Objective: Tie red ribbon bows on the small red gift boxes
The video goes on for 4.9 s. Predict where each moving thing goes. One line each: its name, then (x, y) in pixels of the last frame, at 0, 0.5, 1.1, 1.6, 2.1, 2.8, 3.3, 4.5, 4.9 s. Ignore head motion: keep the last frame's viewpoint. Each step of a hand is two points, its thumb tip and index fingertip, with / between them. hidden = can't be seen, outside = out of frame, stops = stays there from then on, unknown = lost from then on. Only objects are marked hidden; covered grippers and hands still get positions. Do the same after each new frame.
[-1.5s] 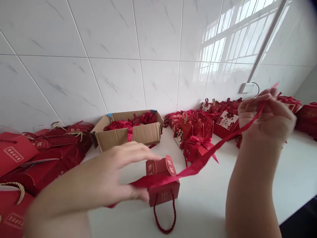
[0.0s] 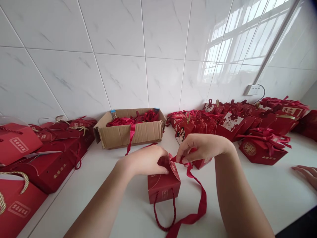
small red gift box with cord handle: (164, 181) (164, 181) (164, 181) (162, 181) (160, 181) (159, 179) (161, 179) (159, 182) (157, 184)
red satin ribbon: (202, 197) (202, 197) (201, 199) (198, 199) (187, 198) (183, 198) (184, 194) (177, 177) (176, 180)
left hand: (168, 171)/(167, 169) (168, 172)/(166, 170) (167, 163)/(165, 169) (159, 155)/(157, 161) (158, 167)/(143, 174) (155, 177)/(150, 170) (158, 176)/(155, 171) (151, 164)/(142, 172) (148, 160)/(145, 163)
right hand: (185, 163)/(177, 167) (184, 164)/(176, 166) (179, 165)/(177, 162) (174, 155)/(171, 151) (168, 142)/(170, 147) (167, 132)/(170, 140) (185, 114)/(184, 119) (155, 153)/(154, 151) (153, 154)/(152, 152)

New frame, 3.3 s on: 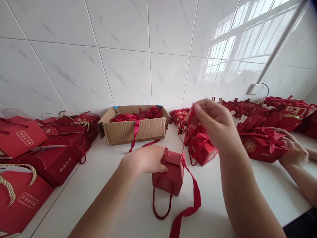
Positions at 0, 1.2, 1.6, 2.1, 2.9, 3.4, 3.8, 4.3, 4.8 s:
red satin ribbon: (195, 186) (184, 171) (183, 175) (171, 159) (167, 152) (166, 153) (166, 154) stops
left hand: (165, 171)/(162, 165) (158, 159)/(149, 166) (154, 154)/(151, 158) (124, 140)/(123, 140) (142, 154)/(139, 151) (133, 143)/(115, 155) (131, 122)/(133, 132) (124, 99)/(132, 115) (155, 120)/(158, 107)
right hand: (196, 107)/(194, 113) (161, 148)/(161, 146) (159, 149)/(159, 147) (184, 142)/(184, 141) (185, 151)/(176, 147) (190, 145)/(213, 142) (212, 117)/(217, 128) (209, 101)/(194, 112) (188, 114)/(184, 103)

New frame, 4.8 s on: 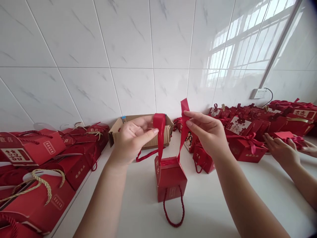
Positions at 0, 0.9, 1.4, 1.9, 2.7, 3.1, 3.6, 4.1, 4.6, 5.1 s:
small red gift box with cord handle: (171, 180) (171, 180) (169, 182) (172, 181) (172, 181) (172, 181) (172, 181) (170, 182) (171, 184) (171, 186)
red satin ribbon: (169, 161) (168, 162) (168, 164) (170, 163) (174, 133) (172, 136) (170, 133) (169, 170) (168, 169) (168, 173)
left hand: (160, 130)/(162, 119) (156, 124)/(156, 109) (159, 125)/(154, 106) (159, 123)/(147, 113) (174, 132)/(171, 132) (170, 138)/(173, 125) (164, 124)/(166, 119) (119, 171)/(128, 169) (162, 172)/(154, 168) (166, 176)/(160, 166)
right hand: (188, 123)/(185, 114) (191, 126)/(188, 114) (190, 125)/(188, 114) (193, 122)/(191, 111) (178, 134)/(175, 122) (179, 135)/(173, 134) (180, 136)/(170, 134) (226, 164)/(231, 173) (181, 166)/(185, 165) (177, 177)/(174, 163)

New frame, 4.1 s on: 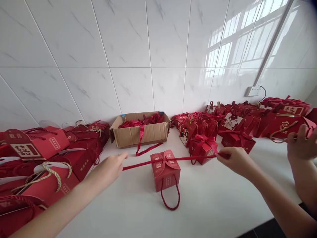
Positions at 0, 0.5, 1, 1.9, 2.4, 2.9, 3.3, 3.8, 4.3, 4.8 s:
small red gift box with cord handle: (165, 170) (166, 171) (167, 173) (167, 173) (169, 175) (168, 176) (168, 176) (168, 177) stops
red satin ribbon: (165, 161) (165, 160) (165, 163) (167, 164) (169, 166) (170, 166) (168, 166) (168, 164) (165, 162) (168, 159)
left hand: (121, 162)/(129, 161) (159, 163)/(152, 159) (162, 165)/(157, 158) (165, 167)/(150, 167) (168, 169)/(161, 166) (167, 170)/(158, 169) (167, 171)/(161, 166) (166, 171)/(160, 166) (155, 164)/(152, 168) (166, 151)/(163, 152)
right hand: (216, 155)/(220, 163) (176, 157)/(180, 156) (172, 166)/(170, 155) (177, 158)/(179, 155) (184, 159)/(186, 162) (185, 159)/(194, 171) (184, 161)/(187, 165) (167, 161)/(165, 157) (168, 160)/(168, 165) (165, 159)/(170, 170)

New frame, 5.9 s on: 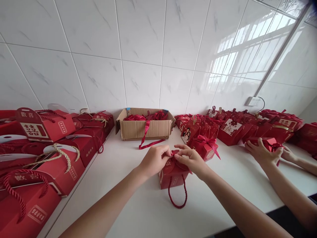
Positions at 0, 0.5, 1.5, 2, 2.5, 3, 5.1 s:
red satin ribbon: (173, 155) (174, 156) (179, 161) (176, 161) (178, 161) (176, 161) (187, 159)
left hand: (168, 155)/(169, 159) (172, 157)/(172, 155) (172, 161)/(175, 160) (168, 156)/(167, 159) (175, 155)/(167, 163) (178, 155)/(165, 159) unknown
right hand: (174, 155)/(174, 161) (173, 154)/(169, 161) (180, 157)/(176, 153) (187, 156)/(180, 156) (185, 153)/(179, 155) (186, 156)/(179, 159) (186, 154)/(188, 155)

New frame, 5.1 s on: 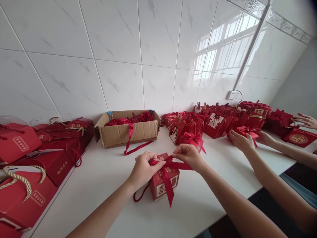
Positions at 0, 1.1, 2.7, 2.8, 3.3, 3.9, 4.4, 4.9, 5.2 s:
small red gift box with cord handle: (164, 178) (194, 148) stops
red satin ribbon: (167, 164) (192, 137) stops
small red gift box with cord handle: outside outside (141, 163) (144, 155) (146, 158) (144, 162) stops
red satin ribbon: (128, 143) (131, 149) (198, 149) (197, 153) (180, 164) (176, 166) (176, 168) (159, 168) (154, 143)
right hand: (171, 156)/(174, 156) (174, 151)/(174, 150) (181, 118)/(184, 128) (174, 124)/(181, 134) (162, 144)/(168, 146) (159, 149)/(164, 152) (159, 150)/(164, 154) (145, 139)/(144, 145) (180, 112)/(176, 118)

